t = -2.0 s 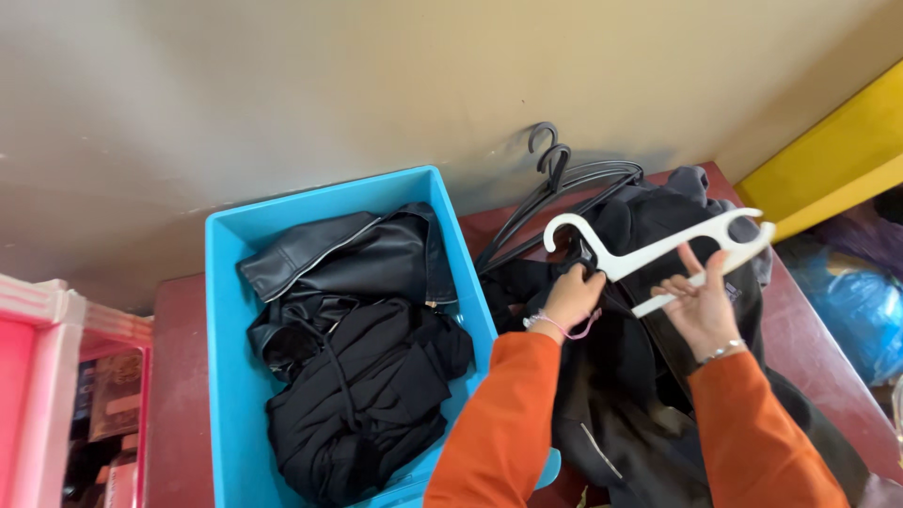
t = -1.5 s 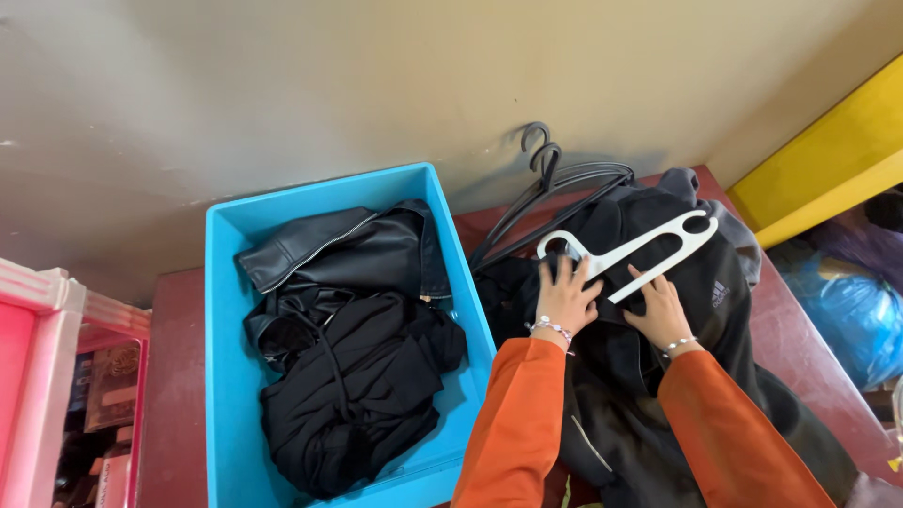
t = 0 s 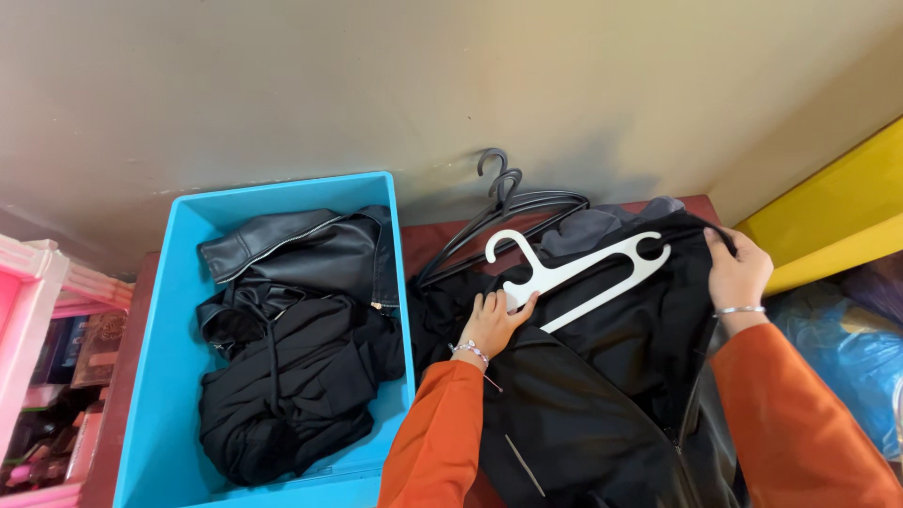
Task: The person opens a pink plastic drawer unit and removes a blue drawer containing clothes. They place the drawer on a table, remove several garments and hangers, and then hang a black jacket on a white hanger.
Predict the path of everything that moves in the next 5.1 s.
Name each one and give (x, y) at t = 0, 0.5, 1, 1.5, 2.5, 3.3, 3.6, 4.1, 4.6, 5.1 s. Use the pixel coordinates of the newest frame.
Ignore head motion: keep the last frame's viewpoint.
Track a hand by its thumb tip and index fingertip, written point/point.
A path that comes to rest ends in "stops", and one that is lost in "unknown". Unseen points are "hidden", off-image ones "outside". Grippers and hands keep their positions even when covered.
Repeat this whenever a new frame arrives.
white plastic hanger: (547, 279) (560, 286) (524, 277) (517, 281) (517, 281) (517, 281) (517, 281) (517, 281) (516, 276) (580, 263)
black zip-up jacket: (614, 378) (617, 384) (589, 385) (599, 381) (598, 389) (596, 410) (601, 414) (583, 385) (582, 361) (575, 376)
left hand: (507, 313)/(537, 294) (511, 311)/(547, 299) (504, 302)/(529, 278) (640, 432)/(627, 419) (642, 447)/(636, 442) (526, 316)/(519, 312) (519, 328)/(515, 300) (506, 340)/(508, 318) (512, 302)/(494, 306) (528, 307)/(508, 257)
right hand: (711, 230)/(715, 232) (749, 224)/(747, 245) (602, 349)/(601, 309) (641, 459)/(660, 452) (648, 469)/(660, 470) (659, 483)/(673, 479) (649, 474)/(667, 467) (518, 312)/(510, 287) (524, 293)/(531, 262) (588, 269)/(606, 255)

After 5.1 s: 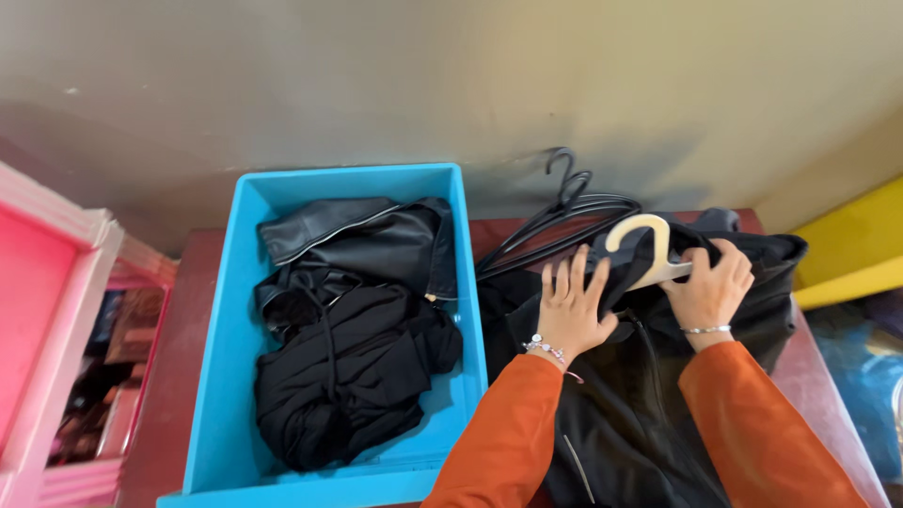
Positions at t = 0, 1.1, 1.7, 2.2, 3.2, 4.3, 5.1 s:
white plastic hanger: (659, 270) outside outside outside outside (737, 306) (726, 308)
black zip-up jacket: (656, 381) outside outside outside outside (694, 415) (693, 404)
left hand: (613, 311)/(598, 260) outside (601, 477)/(606, 428) (597, 445)/(597, 407) outside (630, 297)/(637, 269) (617, 305)/(618, 275)
right hand: (662, 276)/(685, 263) outside outside outside outside (730, 374)/(772, 343) (715, 367)/(765, 343)

